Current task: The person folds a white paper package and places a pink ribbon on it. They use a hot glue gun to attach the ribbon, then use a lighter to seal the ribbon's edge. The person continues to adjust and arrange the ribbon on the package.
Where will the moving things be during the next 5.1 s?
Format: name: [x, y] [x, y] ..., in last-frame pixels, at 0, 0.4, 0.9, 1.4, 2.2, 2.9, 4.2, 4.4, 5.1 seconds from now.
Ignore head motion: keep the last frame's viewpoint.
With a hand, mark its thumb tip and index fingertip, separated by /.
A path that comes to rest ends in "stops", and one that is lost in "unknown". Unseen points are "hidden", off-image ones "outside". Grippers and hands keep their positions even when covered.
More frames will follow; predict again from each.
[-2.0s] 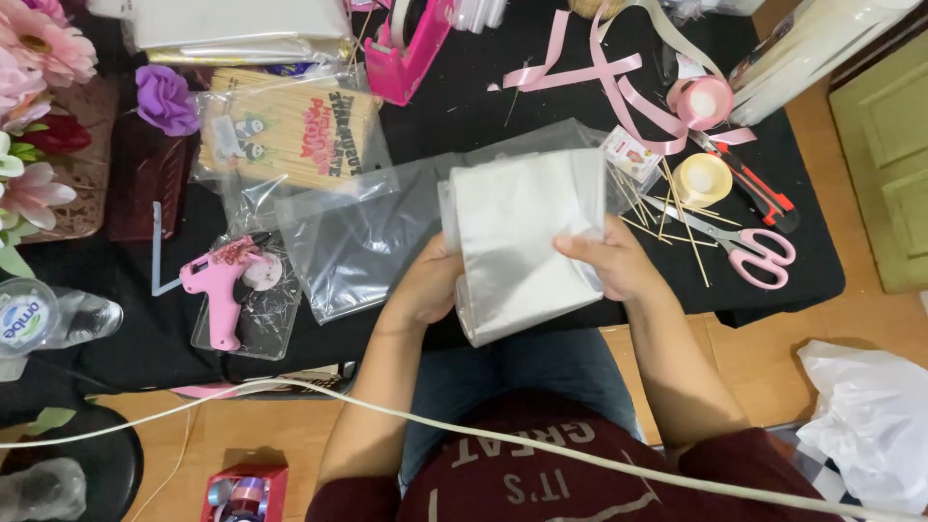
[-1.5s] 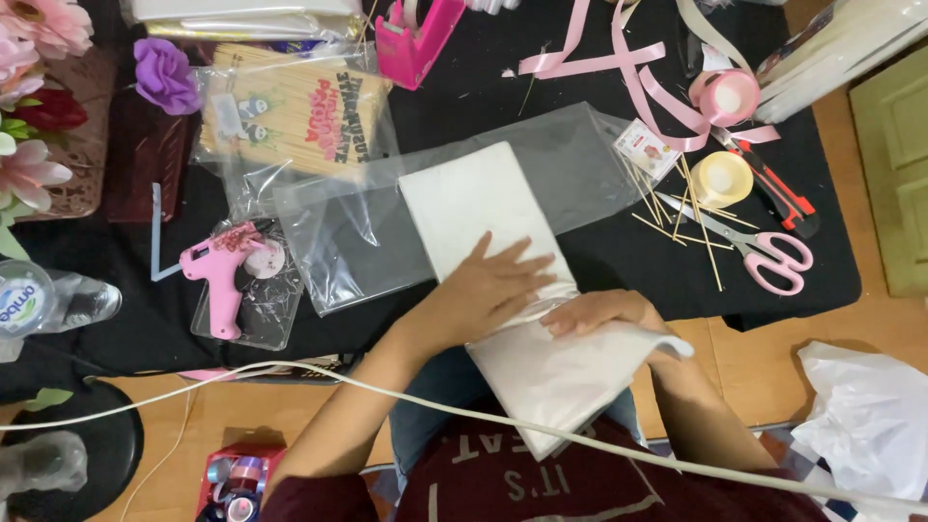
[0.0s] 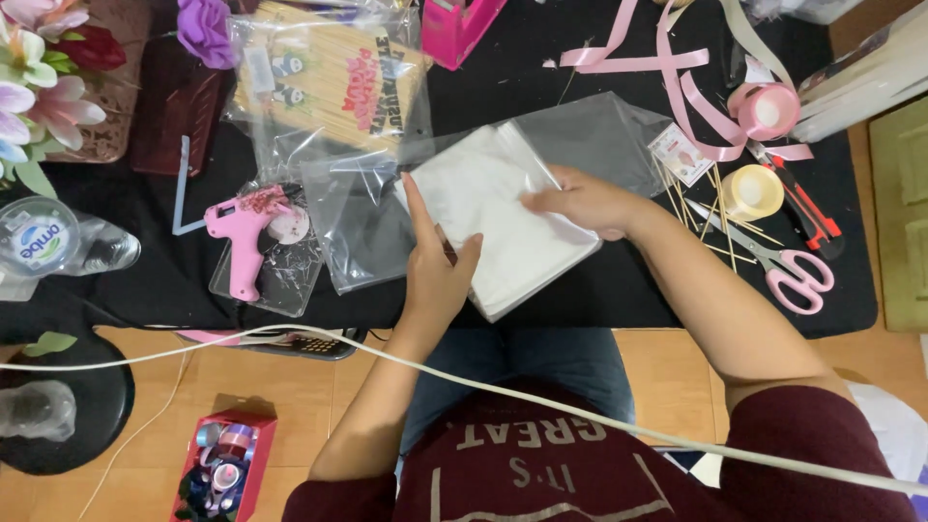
white paper package: [497, 218] [486, 215] [483, 211] [481, 211] [480, 211] [481, 209] [623, 151] [618, 187] [532, 239]
left hand: [469, 238]/[402, 183] [451, 234]/[445, 197] [453, 233]/[443, 200] [452, 230]/[445, 196] [450, 234]/[449, 204] [449, 235]/[449, 206] [488, 170]/[498, 156] [499, 162]/[521, 128] [479, 194]/[498, 177]
right hand: [519, 199]/[507, 189] [490, 187]/[489, 187] [540, 219]/[559, 151] [536, 229]/[562, 175] [493, 282]/[478, 247] [496, 280]/[489, 233] [732, 155]/[755, 103] [685, 215]/[678, 172] [619, 330]/[598, 312]

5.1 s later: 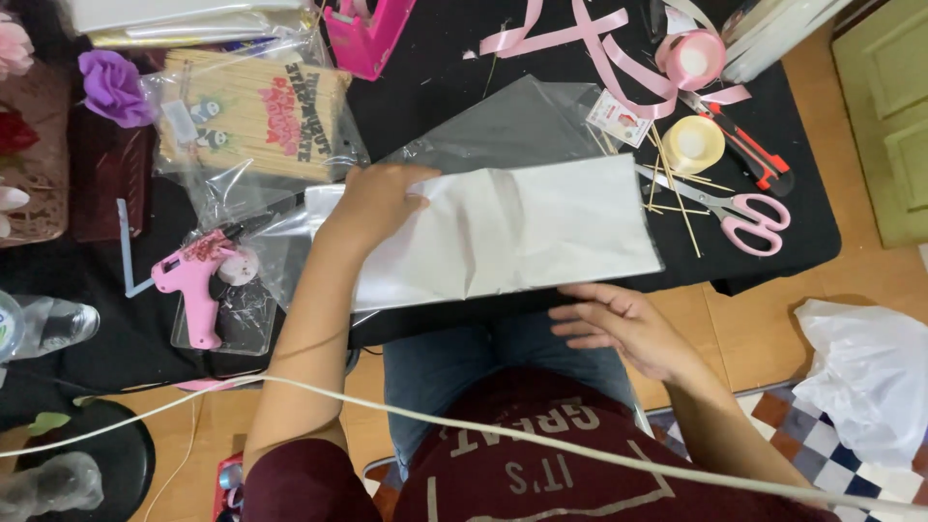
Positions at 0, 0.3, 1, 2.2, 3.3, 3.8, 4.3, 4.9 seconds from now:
short pink ribbon: [563, 36] [563, 36] [563, 36] [563, 36] [481, 144] [486, 172] [495, 149] [480, 135]
left hand: [421, 198]/[438, 178] [428, 201]/[431, 190] [520, 273]/[504, 231] [520, 286]/[510, 257] [489, 155]/[467, 117] [477, 172]/[475, 165] [472, 151]/[481, 155] [449, 167]/[461, 151]
right hand: [580, 308]/[560, 293] [535, 262]/[526, 235] [571, 243]/[561, 229] [634, 188]/[628, 180] [479, 140]/[491, 138] [496, 159]/[495, 154] [511, 148]/[504, 151] [502, 150]/[491, 131]

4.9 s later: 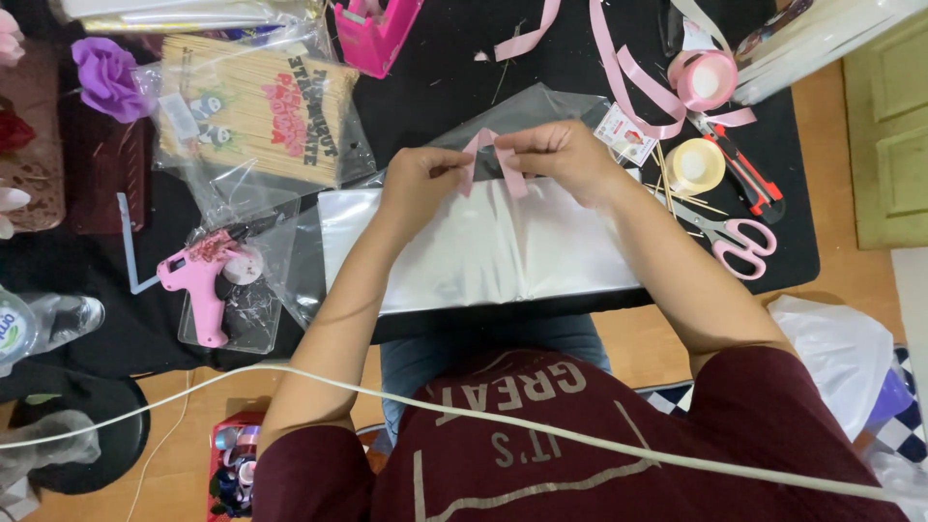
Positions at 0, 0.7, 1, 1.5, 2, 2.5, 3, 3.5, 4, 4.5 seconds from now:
short pink ribbon: [486, 136] [505, 191] [513, 223] [493, 222] [489, 217] [504, 232] [509, 235] [508, 223] [467, 250] [461, 249]
left hand: [455, 176]/[468, 160] [465, 171]/[477, 170] [472, 195]/[484, 195] [468, 199]/[464, 182] [467, 187]/[458, 166] [494, 202]/[492, 184] [501, 207]/[498, 195] [499, 209]/[494, 204] [451, 230]/[448, 227] [440, 227]/[442, 222]
right hand: [510, 164]/[499, 142] [539, 161]/[534, 128] [552, 194]/[549, 169] [540, 214]/[540, 187] [534, 216]/[529, 199] [531, 219]/[540, 198] [533, 216]/[541, 200] [519, 220]/[541, 189] [488, 231]/[492, 211] [484, 222]/[492, 214]

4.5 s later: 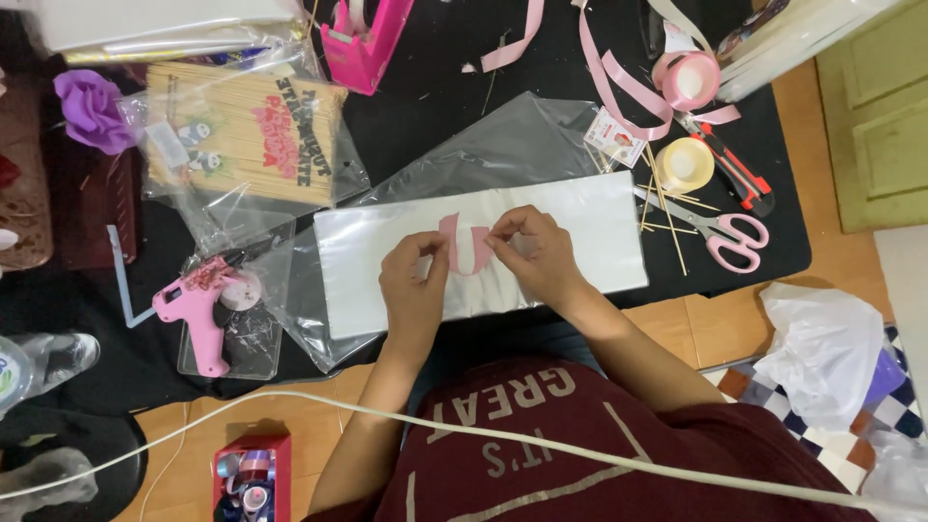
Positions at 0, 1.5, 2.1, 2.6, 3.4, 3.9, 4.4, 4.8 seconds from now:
short pink ribbon: [465, 267] [472, 258] [466, 245] [486, 225] [526, 242] [495, 209] [481, 199] [527, 220]
long pink ribbon: [616, 113] [624, 104] [645, 116] [613, 49] [582, 141] [551, 198] [542, 213] [562, 192]
left hand: [445, 248]/[446, 242] [449, 238]/[449, 220] [455, 233]/[454, 214] [474, 200]/[478, 181] [509, 200]/[509, 201] [437, 186]/[468, 171] [441, 180]/[440, 158] [504, 187]/[423, 129]
right hand: [487, 240]/[495, 231] [659, 137]/[645, 112] [667, 134]/[668, 119] [608, 168]/[656, 56] [563, 187]/[624, 110] [539, 240]/[594, 172] [525, 255]/[566, 187] [550, 205]/[566, 153]

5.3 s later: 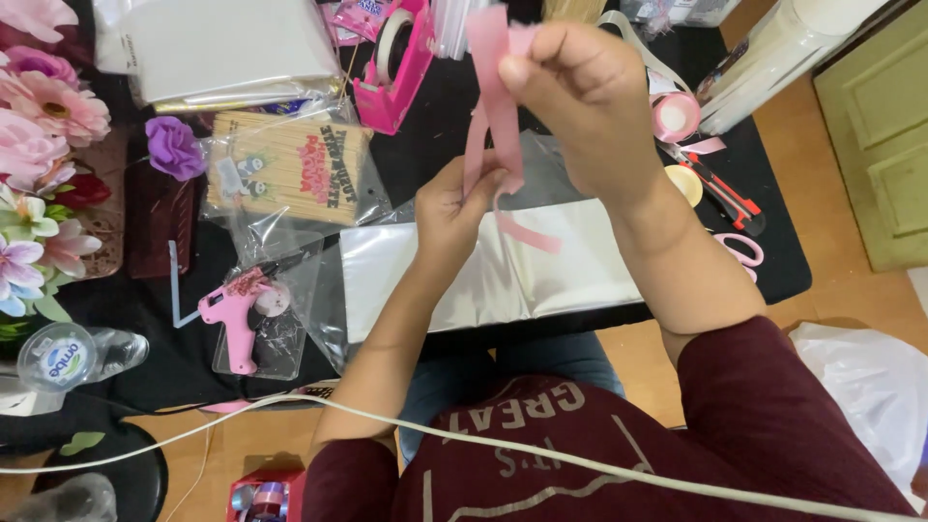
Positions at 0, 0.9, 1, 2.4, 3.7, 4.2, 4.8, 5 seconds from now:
short pink ribbon: [505, 215] [483, 201] [486, 196] [602, 147] [572, 180] [514, 231] [434, 264] [434, 268]
long pink ribbon: [493, 73] [533, 120] [525, 143] [427, 175] [490, 172] [451, 153] stops
left hand: [496, 174]/[507, 161] [451, 150]/[453, 139] [442, 145]/[438, 127] [381, 123]/[381, 116] [473, 124]/[490, 86] [503, 249]/[499, 226] [439, 264]/[444, 238] [438, 269]/[443, 243]
right hand: [509, 62]/[523, 85] [564, 100]/[556, 102] [566, 124]/[559, 131] [638, 142]/[632, 134] [668, 169]/[603, 167] [529, 262]/[530, 211] [513, 232]/[508, 213] [505, 235]/[500, 216]

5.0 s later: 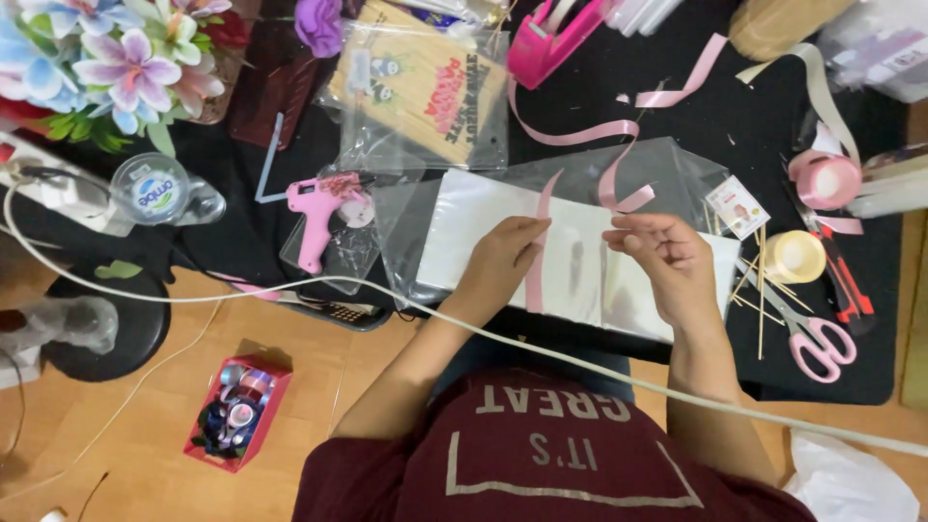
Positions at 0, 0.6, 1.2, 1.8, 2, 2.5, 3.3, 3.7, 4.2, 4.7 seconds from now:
short pink ribbon: [538, 244] [519, 235] [519, 235] [519, 235] [519, 235] [519, 235] [519, 235] [526, 234] [496, 247] [500, 247]
pink hot glue gun: [319, 209] [319, 209] [313, 201] [258, 172] [260, 164] [376, 172] [613, 232] [665, 233] [590, 207] [552, 204]
left hand: [535, 245]/[550, 221] [410, 213]/[398, 213] [330, 237]/[303, 225] [264, 217]/[273, 203] [305, 222]/[288, 198] [397, 236]/[377, 191] [569, 284]/[531, 202] [527, 249]/[532, 220] [507, 265]/[483, 233] [501, 265]/[496, 241]
right hand: [626, 238]/[628, 218] [616, 230]/[611, 215] [609, 229]/[601, 222] [581, 236]/[569, 232] [582, 238]/[571, 232] [581, 245]/[574, 235] [596, 252]/[577, 239] [657, 239]/[633, 227] [575, 233]/[560, 233] [542, 224]/[548, 239]

